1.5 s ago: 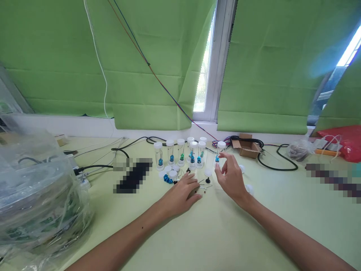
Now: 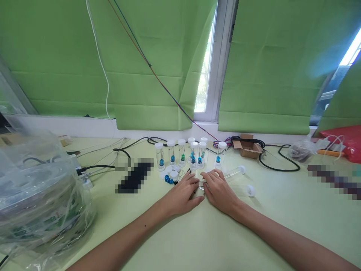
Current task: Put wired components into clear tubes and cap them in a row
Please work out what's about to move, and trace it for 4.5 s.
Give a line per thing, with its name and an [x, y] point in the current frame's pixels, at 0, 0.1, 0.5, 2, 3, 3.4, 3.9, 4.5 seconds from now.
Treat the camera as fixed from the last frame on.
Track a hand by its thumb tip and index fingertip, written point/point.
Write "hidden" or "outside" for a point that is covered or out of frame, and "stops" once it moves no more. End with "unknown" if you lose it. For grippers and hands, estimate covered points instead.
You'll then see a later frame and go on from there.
left hand: [204, 198]/[203, 194] [204, 197]/[204, 195] [199, 192]/[202, 183] [183, 170]/[186, 172] [183, 181]/[183, 181] [182, 178]/[182, 181] [181, 177]/[183, 182] [182, 169]/[184, 173]
right hand: [207, 183]/[198, 179] [206, 185]/[199, 182] [205, 184]/[198, 183] [201, 187]/[196, 184] [202, 187]/[197, 188] stops

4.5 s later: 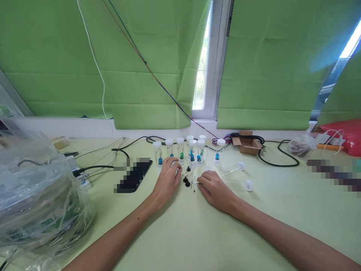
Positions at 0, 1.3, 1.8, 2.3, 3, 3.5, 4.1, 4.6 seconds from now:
blue metallic component: [165, 177] [165, 177] hidden hidden hidden hidden [193, 191] [195, 191]
left hand: [180, 168]/[183, 172] [194, 179]/[196, 181] [167, 165]/[166, 171] [166, 171]/[165, 176] [166, 171]/[166, 177] [191, 177]/[189, 185] [201, 195]/[193, 199] [200, 195]/[198, 195]
right hand: [201, 185]/[197, 187] [203, 178]/[197, 171] [203, 179]/[197, 171] [203, 180]/[197, 172] [204, 181]/[197, 173] [204, 178]/[197, 174] [205, 178]/[198, 176] [207, 179]/[200, 177]

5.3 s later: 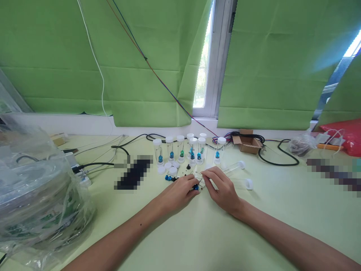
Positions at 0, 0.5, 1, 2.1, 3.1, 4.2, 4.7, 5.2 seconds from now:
blue metallic component: [196, 187] [196, 187] [196, 187] [188, 169] [184, 164] [178, 159] [188, 169] [188, 169]
left hand: [199, 190]/[197, 192] [199, 190]/[196, 194] [200, 190]/[197, 194] [191, 170]/[191, 173] [188, 165]/[187, 164] [182, 160]/[181, 158] [191, 169]/[192, 168] [191, 170]/[193, 169]

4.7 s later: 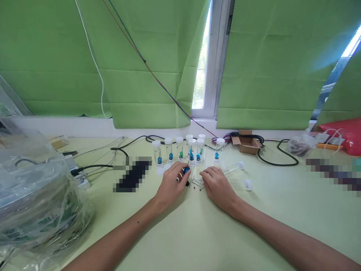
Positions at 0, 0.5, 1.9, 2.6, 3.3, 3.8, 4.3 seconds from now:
blue metallic component: [186, 170] [186, 171] [187, 172] [187, 171] [181, 164] stops
thin metal pin: hidden hidden hidden [196, 173] [196, 177] [192, 173] [186, 167]
left hand: [189, 171]/[191, 169] [190, 171]/[192, 171] [191, 172]/[193, 171] [191, 172]/[192, 170] [185, 165]/[185, 164] stops
right hand: [205, 178]/[200, 178] [202, 180]/[200, 183] [204, 178]/[202, 183] [203, 177]/[199, 179] [202, 181]/[200, 183] [199, 176]/[199, 182] [187, 171]/[189, 174]

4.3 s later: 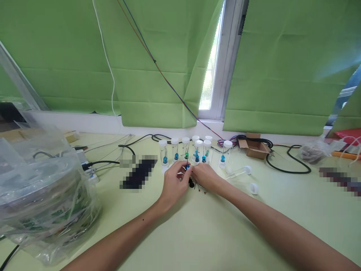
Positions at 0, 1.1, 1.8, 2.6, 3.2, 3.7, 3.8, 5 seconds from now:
blue metallic component: [188, 167] [203, 183] [202, 187] [201, 187] [201, 187] [201, 186] stops
thin metal pin: [191, 168] [204, 177] [201, 175] stops
left hand: [191, 168]/[191, 168] [211, 184]/[210, 185] [205, 178]/[207, 186] [203, 180]/[208, 182] [203, 180]/[208, 182] [203, 180]/[208, 182] [203, 180]/[208, 182] [202, 177]/[204, 182]
right hand: [193, 172]/[194, 175] [206, 173]/[208, 179] [203, 176]/[204, 182] [201, 178]/[203, 182] [202, 178]/[203, 183] [203, 177]/[203, 182] [203, 177]/[204, 181] [206, 174]/[205, 181]

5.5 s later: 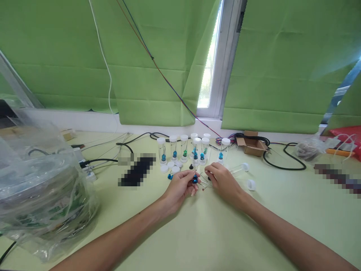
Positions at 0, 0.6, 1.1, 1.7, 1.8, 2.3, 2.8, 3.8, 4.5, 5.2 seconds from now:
right hand: [208, 171]/[204, 175] [204, 176]/[200, 179] [207, 177]/[202, 179] [206, 178]/[202, 180] [206, 178]/[202, 180] [207, 178]/[202, 180] [206, 179]/[201, 179] [207, 177]/[203, 178] [205, 170]/[206, 164] [204, 171]/[201, 171]

